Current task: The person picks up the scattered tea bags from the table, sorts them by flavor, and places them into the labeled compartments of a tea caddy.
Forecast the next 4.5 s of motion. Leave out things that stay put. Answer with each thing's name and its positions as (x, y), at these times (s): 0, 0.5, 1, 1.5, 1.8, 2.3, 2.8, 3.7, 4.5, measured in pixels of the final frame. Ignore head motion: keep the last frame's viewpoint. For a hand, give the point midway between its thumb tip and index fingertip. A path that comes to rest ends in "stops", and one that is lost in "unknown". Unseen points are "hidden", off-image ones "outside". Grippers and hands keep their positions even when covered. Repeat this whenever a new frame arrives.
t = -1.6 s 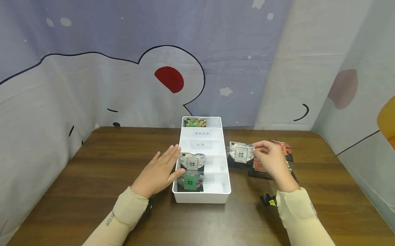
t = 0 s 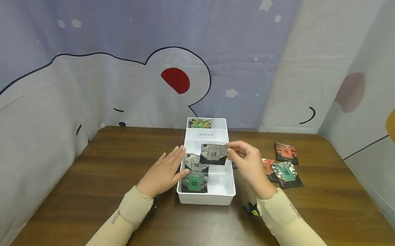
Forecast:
gray-white tea bag: (214, 154) (199, 166) stops
dark tea bag with green label: (241, 158) (241, 158) (241, 158) (241, 158) (241, 158) (241, 158) (238, 157) (238, 156) (242, 148)
right hand: (224, 147) (209, 155) (219, 151) (235, 143) (240, 141) (244, 145) (242, 147) (241, 149) (248, 141)

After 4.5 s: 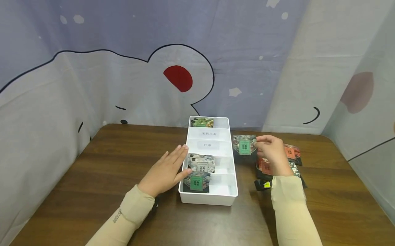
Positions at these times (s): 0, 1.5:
dark tea bag with green label: (245, 148) (224, 144)
right hand: (251, 140) (235, 140)

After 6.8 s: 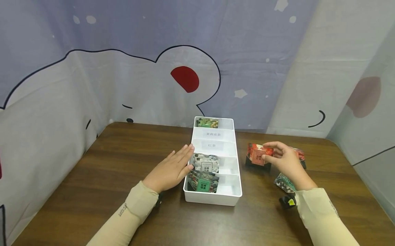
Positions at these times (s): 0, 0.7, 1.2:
red and black tea bag: (259, 157) (257, 142) (242, 133)
right hand: (259, 149) (261, 136) (247, 128)

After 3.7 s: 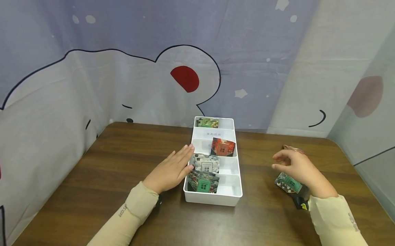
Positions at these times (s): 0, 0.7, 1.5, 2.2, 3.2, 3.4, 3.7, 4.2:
white-flowered tea bag with teal label: (291, 184) (290, 184) (288, 183) (280, 179) (261, 157) (259, 150) (254, 140) (243, 125)
right hand: (268, 163) (284, 176) (286, 177) (282, 168) (269, 153) (268, 148) (264, 139) (254, 126)

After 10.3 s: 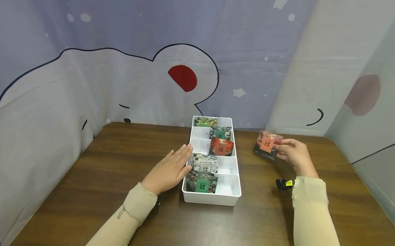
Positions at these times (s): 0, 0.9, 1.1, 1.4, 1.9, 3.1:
red and black tea bag: (267, 145) (253, 132) (250, 131) (242, 131) (230, 135) (222, 148)
right hand: (272, 145) (261, 133) (257, 133) (251, 133) (239, 137) unknown

